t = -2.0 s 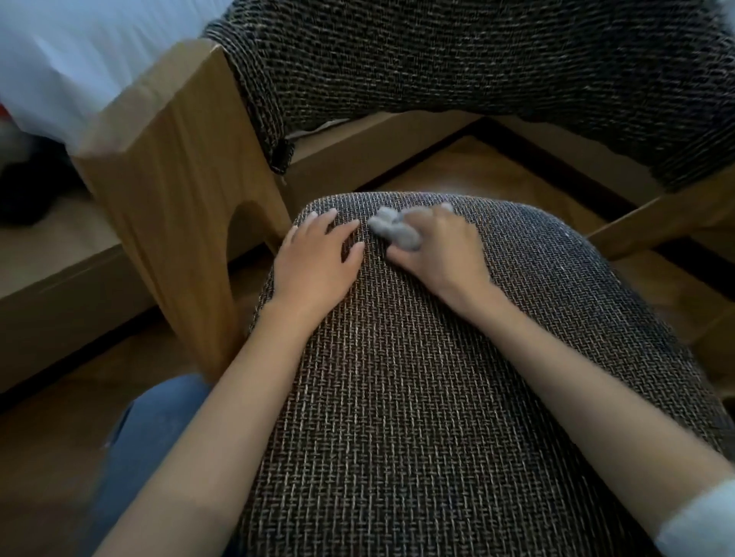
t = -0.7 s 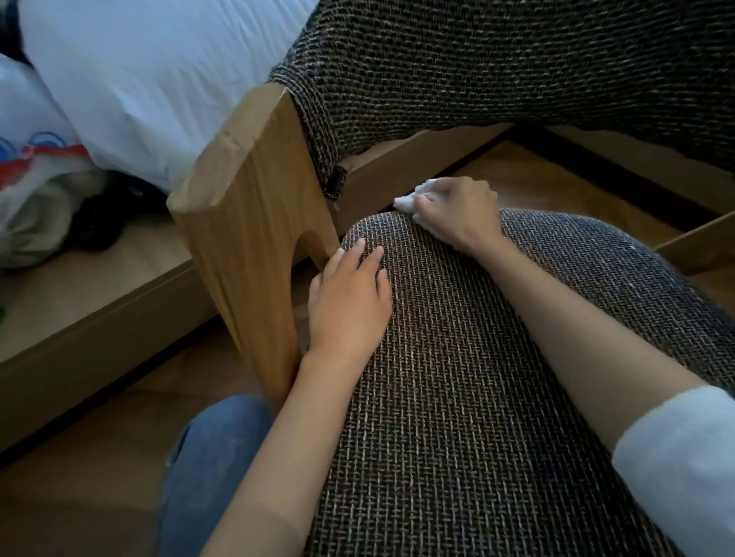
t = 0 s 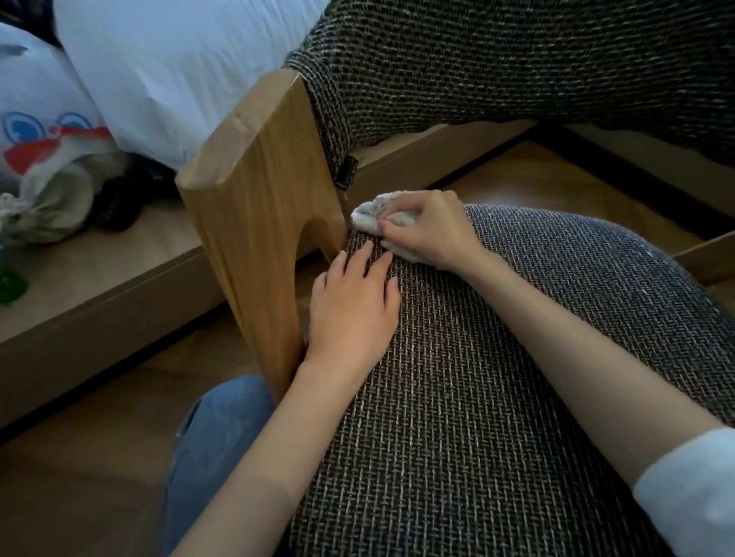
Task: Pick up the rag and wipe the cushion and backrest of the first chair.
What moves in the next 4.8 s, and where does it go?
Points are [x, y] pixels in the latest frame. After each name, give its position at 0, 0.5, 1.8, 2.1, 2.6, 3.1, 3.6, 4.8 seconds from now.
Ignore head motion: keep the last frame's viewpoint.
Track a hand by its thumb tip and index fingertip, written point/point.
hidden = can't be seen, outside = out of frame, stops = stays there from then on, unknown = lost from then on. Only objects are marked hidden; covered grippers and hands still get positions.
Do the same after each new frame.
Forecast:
light gray rag: [384, 216] [428, 225] [350, 347] [406, 241] [431, 274] [387, 410] [369, 489] outside
left hand: [393, 274]/[386, 244] [392, 279]/[381, 249] [274, 369]/[258, 320] [301, 369]/[268, 323] [305, 365]/[278, 349] [297, 360]/[273, 347] [304, 366]/[254, 333] [514, 455]/[510, 397]
right hand: [378, 219]/[376, 217] [423, 231]/[419, 223] [350, 376]/[336, 360] [400, 245]/[404, 232] [424, 290]/[418, 267] [380, 445]/[371, 408] [350, 530]/[348, 495] outside

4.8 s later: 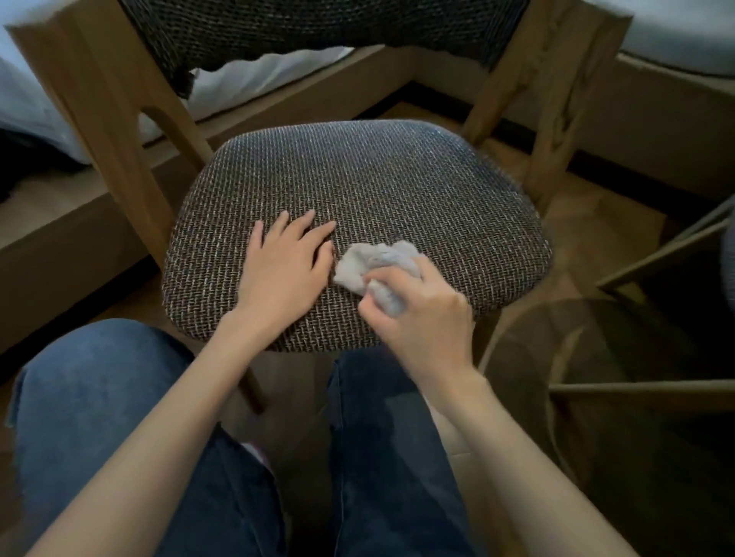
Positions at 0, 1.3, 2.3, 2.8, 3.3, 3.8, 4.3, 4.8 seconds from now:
light gray rag: [378, 270] [371, 269] [410, 265] [330, 209] [306, 127] [282, 181] [301, 145] [242, 134]
left hand: [327, 240]/[328, 214] [187, 267]/[205, 248] [250, 300]/[259, 272] [276, 224]/[276, 200] [263, 182]/[268, 166] [231, 171]/[243, 158] [221, 183]/[230, 170] [210, 220]/[221, 204]
right hand: [367, 292]/[370, 279] [355, 291]/[358, 280] [399, 282]/[400, 272] [320, 214]/[326, 206] [295, 116]/[299, 117] [276, 191]/[276, 194] [288, 149]/[295, 150] [235, 147]/[232, 143]

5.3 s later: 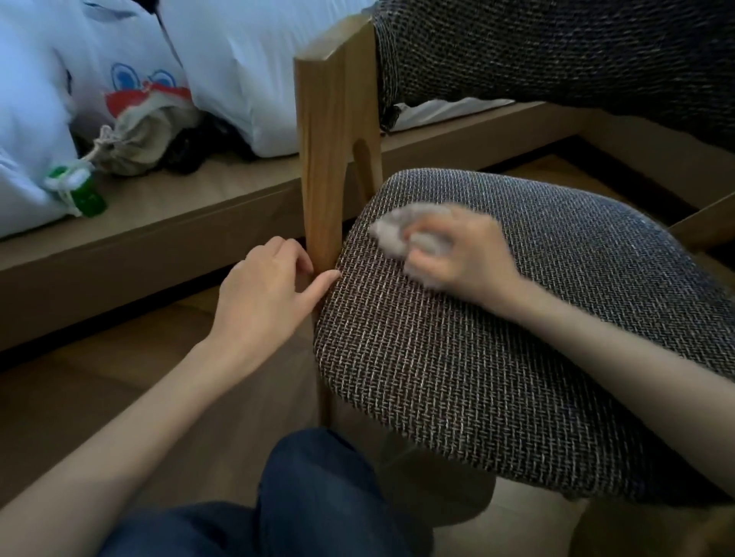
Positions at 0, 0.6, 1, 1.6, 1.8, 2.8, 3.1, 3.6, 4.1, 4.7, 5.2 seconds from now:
light gray rag: [411, 234] [359, 249] [469, 307] [602, 291] [603, 246] [668, 87] outside [604, 37] outside outside outside
left hand: [338, 269]/[309, 266] [320, 252]/[326, 247] [332, 247]/[320, 248] [472, 245]/[477, 228] [488, 225]/[492, 214] [519, 194]/[521, 188] [517, 188]/[518, 186] [520, 182]/[522, 183] [518, 182]/[520, 181] [518, 182]/[519, 179] [511, 180]/[518, 176]
right hand: [407, 245]/[397, 229] [340, 266]/[339, 266] [457, 336]/[457, 319] [588, 289]/[588, 277] [600, 237]/[603, 232] [639, 123]/[684, 74] outside [601, 72]/[613, 46] outside outside outside

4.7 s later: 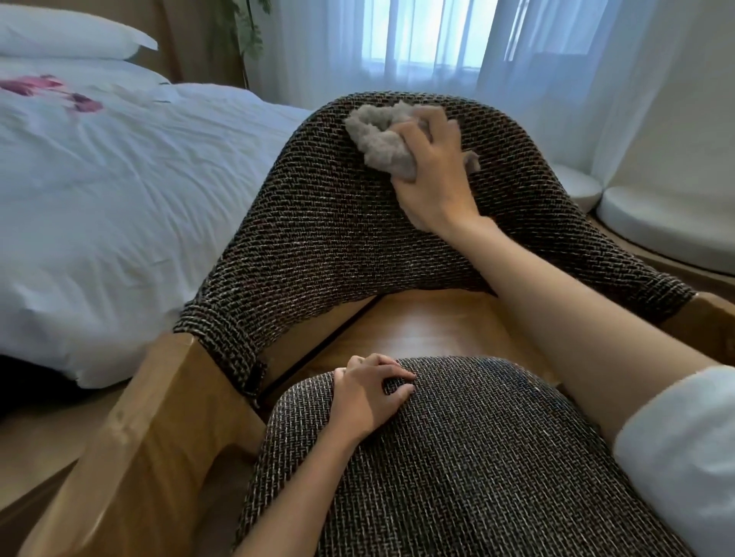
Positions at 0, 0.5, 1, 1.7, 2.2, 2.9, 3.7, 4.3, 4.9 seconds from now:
light gray rag: [388, 140] [408, 166] [383, 272] [345, 238] [348, 298] [325, 296] [255, 307] [404, 241] [414, 271]
left hand: [416, 381]/[415, 373] [409, 382]/[413, 368] [367, 381]/[361, 361] [345, 390]/[337, 371] [343, 394]/[336, 376] [336, 414]/[329, 389] [333, 418]/[328, 398] [377, 395]/[377, 374] [400, 371]/[398, 364]
right hand: [392, 163]/[392, 138] [395, 179]/[410, 145] [392, 292]/[386, 262] [346, 256]/[340, 221] [345, 312]/[341, 291] [319, 309]/[324, 273] [242, 294]/[261, 269] [389, 228]/[411, 212] [415, 290]/[410, 262]

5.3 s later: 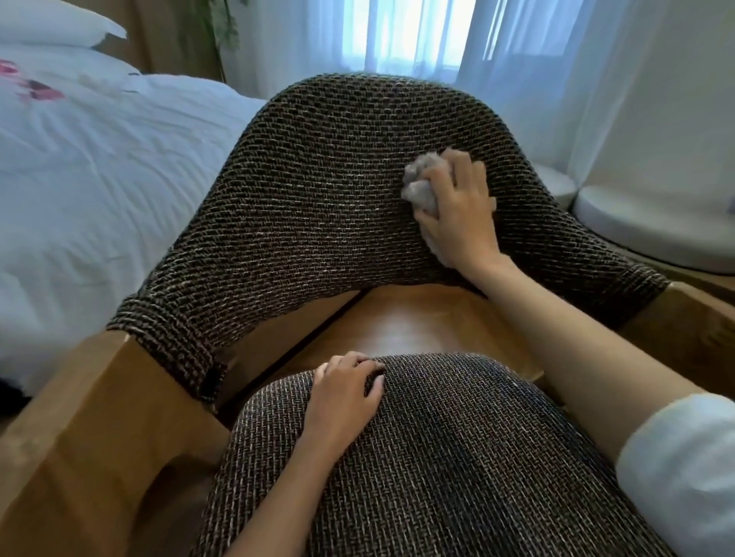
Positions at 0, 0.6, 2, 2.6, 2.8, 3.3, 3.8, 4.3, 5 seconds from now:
light gray rag: [426, 189] [442, 212] [582, 298] [696, 326] [655, 420] [677, 479] [485, 420] [164, 391] [211, 398]
left hand: [384, 371]/[384, 358] [383, 374]/[385, 358] [393, 391]/[393, 361] [410, 408]/[407, 374] [417, 419]/[415, 382] [424, 457]/[427, 416] outside/[315, 539] outside/[19, 424] outside/[65, 419]
right hand: [422, 204]/[431, 174] [443, 238]/[446, 206] [573, 334]/[585, 314] [674, 343]/[695, 333] [641, 436]/[657, 427] [678, 521]/[695, 499] [481, 394]/[490, 364] [154, 364]/[144, 380] [192, 407]/[198, 413]

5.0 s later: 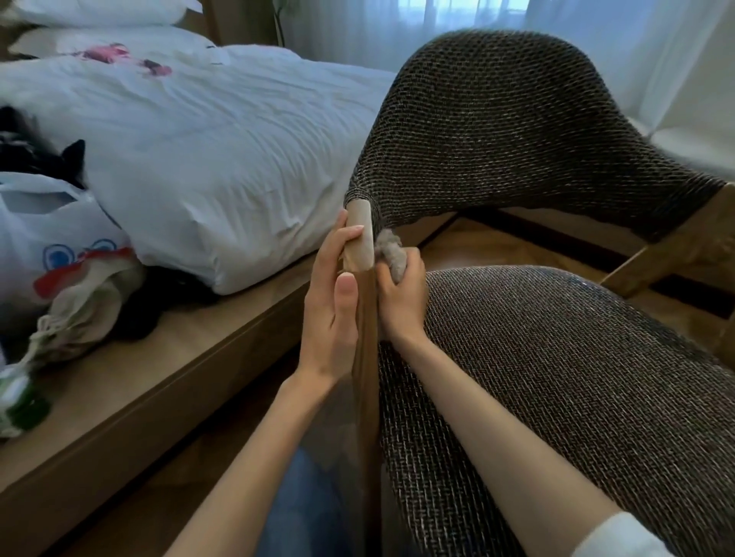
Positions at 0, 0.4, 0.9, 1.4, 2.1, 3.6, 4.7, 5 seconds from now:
light gray rag: [390, 256] [395, 258] [388, 332] [387, 357] [527, 386] outside [363, 150] [342, 191]
left hand: [349, 260]/[364, 231] [346, 261]/[361, 233] [351, 260]/[365, 235] [355, 266]/[361, 233] [467, 381]/[481, 347] outside [385, 96]/[387, 100] [386, 123]/[392, 131]
right hand: [378, 263]/[385, 264] [384, 227]/[384, 236] [385, 285]/[383, 299] [386, 311]/[386, 326] [513, 351]/[521, 354] outside [382, 116]/[397, 158] [348, 166]/[385, 187]

